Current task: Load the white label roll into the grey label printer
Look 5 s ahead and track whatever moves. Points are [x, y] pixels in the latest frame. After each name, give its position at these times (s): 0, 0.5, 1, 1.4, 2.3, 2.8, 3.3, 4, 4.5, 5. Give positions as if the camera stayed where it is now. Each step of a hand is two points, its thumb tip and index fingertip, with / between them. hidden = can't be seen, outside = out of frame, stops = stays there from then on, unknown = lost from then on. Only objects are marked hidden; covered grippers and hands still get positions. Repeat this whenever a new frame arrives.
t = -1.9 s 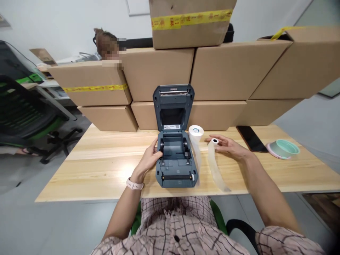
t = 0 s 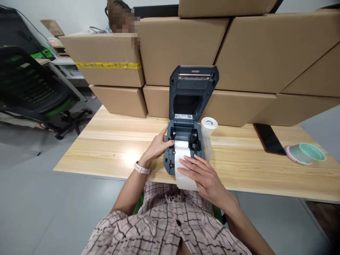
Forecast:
grey label printer with hinged lid: [185, 128] [185, 128] [184, 126] [187, 144] [186, 145] [186, 145] [189, 141] [185, 126] stops
small white paper roll: [182, 145] [182, 145] [182, 145] hidden hidden hidden hidden [184, 143] [181, 143] [236, 145]
left hand: [175, 142]/[172, 126] [176, 140]/[168, 126] [195, 209]/[203, 186] [157, 163]/[157, 149] [180, 185]/[175, 199] [170, 175]/[164, 189] [163, 144]/[163, 133] [177, 142]/[171, 122] [171, 143]/[169, 121] [172, 142]/[171, 123]
right hand: [196, 175]/[177, 170] [190, 204]/[179, 178] [221, 72]/[210, 64] [211, 147]/[194, 136] [194, 166]/[189, 153] [185, 165]/[185, 156] [206, 164]/[221, 137] [187, 130]/[180, 122] [181, 141]/[175, 132] [235, 148]/[222, 135]

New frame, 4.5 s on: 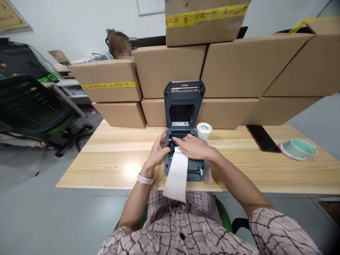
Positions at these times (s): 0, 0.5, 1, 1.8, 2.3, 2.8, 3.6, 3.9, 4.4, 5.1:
grey label printer with hinged lid: [182, 132] [182, 132] [182, 132] [182, 132] [182, 132] [182, 132] [182, 132] [182, 132] [182, 132] [186, 149]
large white label roll: [204, 131] [204, 131] [204, 131] [204, 131] [213, 122] [182, 145] stops
small white paper roll: [181, 149] [229, 145] [260, 142] [216, 144] stops
left hand: [171, 149]/[167, 129] [171, 149]/[170, 131] [172, 149]/[169, 132] [171, 150]/[169, 130] [171, 149]/[168, 130] [172, 148]/[169, 130] [172, 149]/[170, 132] [173, 147]/[171, 132] [197, 202]/[199, 172] [162, 175]/[155, 159]
right hand: [180, 147]/[173, 139] [229, 148]/[217, 138] [271, 136]/[247, 126] [211, 139]/[205, 124] [208, 122]/[201, 116] [177, 153]/[175, 142] [181, 178]/[174, 169] [176, 184]/[170, 166] [220, 121]/[211, 113] [204, 171]/[189, 161]

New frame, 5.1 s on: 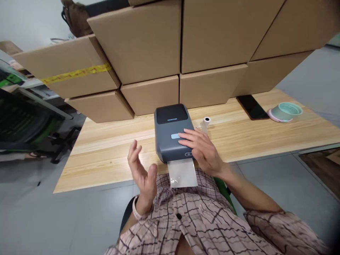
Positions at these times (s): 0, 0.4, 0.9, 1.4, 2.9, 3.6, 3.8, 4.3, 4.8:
grey label printer with hinged lid: [175, 132] [175, 134] [174, 133] [174, 133] [170, 118] [168, 116] stops
large white label roll: [172, 128] [172, 128] [172, 128] [172, 128] [172, 128] [171, 128] [175, 123] [196, 106] [192, 109]
left hand: [153, 163]/[143, 148] [166, 152]/[151, 138] [164, 165]/[156, 157] [179, 178]/[179, 185] [165, 134]/[156, 115] [163, 136]/[153, 115] stops
right hand: [194, 151]/[179, 143] [196, 160]/[183, 151] [196, 155]/[184, 153] [189, 153]/[178, 142] [175, 81]/[186, 46] [173, 136]/[156, 116] [181, 133]/[161, 107] [193, 111]/[192, 86] [197, 111]/[196, 93]

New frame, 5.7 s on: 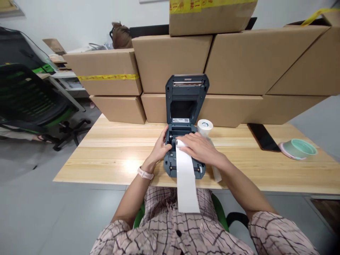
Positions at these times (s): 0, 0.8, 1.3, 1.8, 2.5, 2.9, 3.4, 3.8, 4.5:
grey label printer with hinged lid: [183, 129] [183, 129] [183, 129] [184, 137] [185, 146] [185, 147] [185, 147] [185, 147] [185, 131]
left hand: [171, 146]/[169, 125] [176, 144]/[170, 126] [177, 144]/[171, 126] [177, 171]/[167, 148] [176, 158]/[162, 140] [170, 182]/[172, 193] [185, 192]/[178, 201] [162, 171]/[161, 164] [177, 142]/[170, 126]
right hand: [179, 146]/[176, 141] [184, 173]/[176, 164] [208, 155]/[201, 147] unknown

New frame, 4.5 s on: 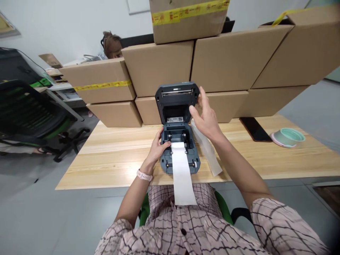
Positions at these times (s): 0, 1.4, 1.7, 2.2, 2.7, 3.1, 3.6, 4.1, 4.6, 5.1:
large white label roll: [195, 125] [195, 125] [195, 125] [203, 119] [177, 138] stops
small white paper roll: [177, 146] [222, 137] [217, 138] stops
right hand: [192, 109]/[199, 88] [222, 141]/[218, 132] [217, 136]/[211, 120] [201, 120]/[196, 112] [174, 150]/[161, 126] [172, 154]/[160, 128] [181, 177]/[169, 158] [178, 177]/[173, 163] [172, 182]/[170, 162] [172, 193]/[167, 166]

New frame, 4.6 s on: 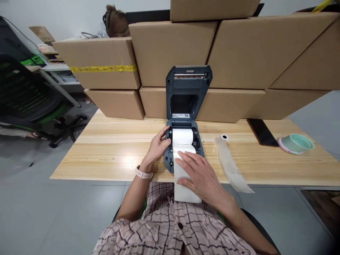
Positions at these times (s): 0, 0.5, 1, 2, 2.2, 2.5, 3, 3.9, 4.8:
grey label printer with hinged lid: [183, 123] [183, 123] [183, 123] [187, 143] [186, 144] [186, 143] [186, 143] [186, 144] [183, 124]
left hand: [171, 138]/[171, 125] [171, 139]/[170, 125] [192, 176]/[196, 155] [170, 151]/[161, 135] [175, 151]/[161, 135] [173, 160]/[159, 143] [185, 193]/[184, 198] [168, 166]/[164, 149] [172, 142]/[168, 119]
right hand: [175, 181]/[174, 160] [174, 192]/[172, 164] [202, 180]/[193, 166] [204, 173]/[192, 155] [203, 167]/[194, 160] [204, 164]/[195, 162] [194, 163]/[185, 150] [210, 172]/[209, 149] [205, 92]/[218, 69]

